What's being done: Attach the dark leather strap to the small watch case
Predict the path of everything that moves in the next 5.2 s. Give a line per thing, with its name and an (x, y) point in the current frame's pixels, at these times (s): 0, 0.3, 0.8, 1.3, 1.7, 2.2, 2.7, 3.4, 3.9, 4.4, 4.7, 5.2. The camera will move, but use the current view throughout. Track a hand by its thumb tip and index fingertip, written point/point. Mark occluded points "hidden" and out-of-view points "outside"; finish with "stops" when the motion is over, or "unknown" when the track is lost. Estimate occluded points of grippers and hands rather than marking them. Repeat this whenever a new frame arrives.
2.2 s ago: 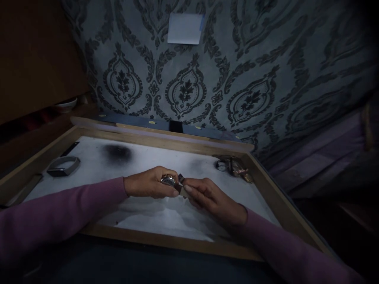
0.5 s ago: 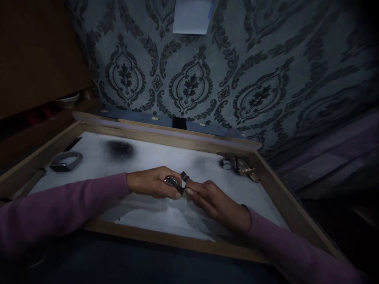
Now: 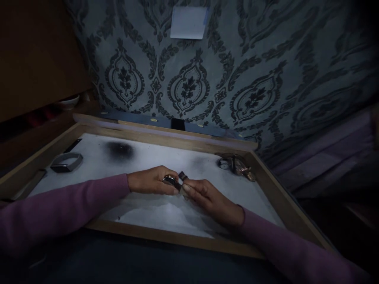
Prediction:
small metal watch case: (170, 181) (170, 181) (171, 180) (171, 182) (173, 183) (172, 183) (174, 182) (174, 180) (174, 180) (174, 175) stops
dark leather strap: (180, 188) (179, 188) (181, 187) (181, 191) (186, 191) (186, 189) (188, 189) (188, 187) (188, 185) (187, 182) stops
left hand: (182, 195)/(173, 191) (182, 198)/(172, 193) (182, 196)/(173, 192) (184, 200)/(168, 192) (185, 202)/(171, 194) (185, 199)/(177, 196) (185, 198)/(180, 195) (186, 193)/(183, 189) (187, 184)/(180, 186) (185, 181)/(180, 183) stops
right hand: (182, 186)/(193, 201) (182, 188)/(191, 203) (183, 185)/(193, 201) (184, 191)/(187, 199) (189, 189)/(188, 198) (188, 189)/(188, 199) (192, 187)/(188, 195) (190, 184)/(189, 194) (190, 183)/(189, 195) (190, 181)/(191, 195) stops

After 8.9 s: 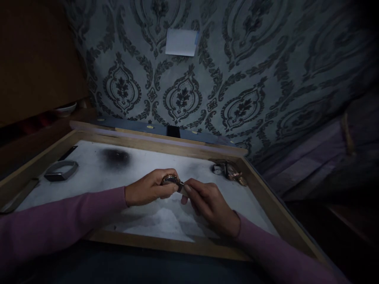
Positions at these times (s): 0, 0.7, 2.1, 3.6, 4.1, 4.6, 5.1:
small metal watch case: (171, 180) (170, 181) (170, 182) (170, 185) (170, 185) (172, 188) (171, 184)
left hand: (180, 188)/(176, 190) (181, 189)/(176, 190) (184, 191)/(178, 191) (184, 194)/(178, 194) (183, 195)/(176, 196) (184, 198)/(178, 196) (182, 193)/(176, 194)
right hand: (185, 187)/(183, 203) (185, 188)/(188, 202) (185, 187)/(190, 204) (186, 192)/(189, 203) (186, 194)/(187, 204) (189, 193)/(192, 209) (185, 191)/(191, 204)

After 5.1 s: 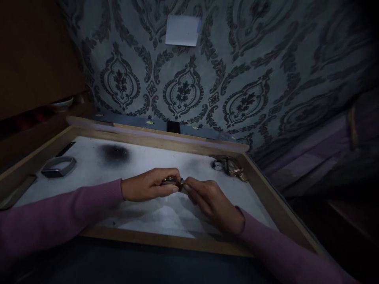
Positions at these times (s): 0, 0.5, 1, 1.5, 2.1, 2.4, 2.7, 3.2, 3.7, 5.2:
dark leather strap: (184, 189) (183, 189) (184, 189) (182, 181) (186, 185) stops
left hand: (181, 190)/(176, 191) (178, 190)/(174, 192) (183, 192)/(176, 193) (179, 180)/(182, 175) (178, 184)/(181, 177) (178, 185)/(180, 179) (178, 183)/(181, 175) (180, 180)/(175, 185) (180, 179)/(170, 187) (180, 174)/(169, 184)
right hand: (185, 187)/(190, 200) (185, 190)/(189, 202) (187, 187)/(190, 201) (184, 178)/(191, 195) (183, 177)/(189, 193) (182, 178)/(185, 193) (183, 175)/(189, 192) (187, 171)/(189, 185) (185, 181)/(186, 194) (184, 182)/(180, 196)

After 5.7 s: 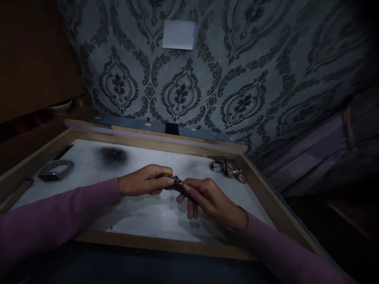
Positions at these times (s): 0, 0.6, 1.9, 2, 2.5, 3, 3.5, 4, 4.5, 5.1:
small metal watch case: (171, 182) (171, 188) (171, 190) stops
dark leather strap: (184, 191) (182, 192) (181, 195) (182, 195) (184, 197) (183, 197) (184, 196) (186, 198) stops
left hand: (178, 180)/(166, 189) (178, 185)/(166, 192) (179, 189)/(168, 196) (179, 188)/(167, 195) (179, 187)/(170, 196) stops
right hand: (181, 186)/(179, 201) (185, 191)/(187, 203) (182, 193)/(188, 209) (183, 193)/(189, 209) (186, 193)/(187, 209) (185, 193)/(187, 211) (186, 192)/(192, 211) (185, 192)/(191, 213) stops

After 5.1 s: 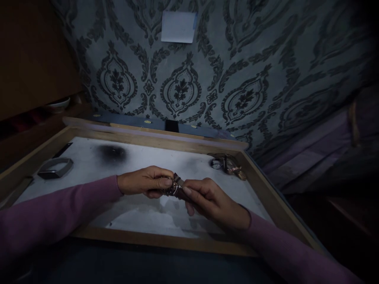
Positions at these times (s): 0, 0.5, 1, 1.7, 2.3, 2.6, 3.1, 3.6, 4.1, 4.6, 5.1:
small metal watch case: (171, 189) (169, 182) (170, 182) (170, 183) (168, 197) (168, 196) (168, 196) (166, 181) (161, 178) (159, 174) (161, 169)
dark leather strap: (185, 196) (184, 193) (185, 192) (184, 192) (181, 199) (180, 198) (181, 198) (180, 189) (176, 188) (173, 184) (174, 180)
left hand: (177, 182)/(167, 190) (173, 189)/(168, 188) (174, 187)/(168, 186) (176, 189)/(170, 190) (176, 190)/(167, 196) (178, 194)/(166, 200) (176, 188)/(167, 195) (177, 184)/(172, 187) (176, 184)/(169, 190) (169, 180)/(166, 186) (174, 177)/(171, 173)
right hand: (183, 189)/(189, 212) (182, 188)/(187, 209) (182, 187)/(185, 205) (181, 186)/(188, 204) (180, 193)/(190, 210) (180, 195)/(187, 209) (182, 192)/(186, 208) (183, 184)/(173, 172) (174, 190)/(170, 162) (176, 180)/(170, 182) (174, 176)/(177, 191)

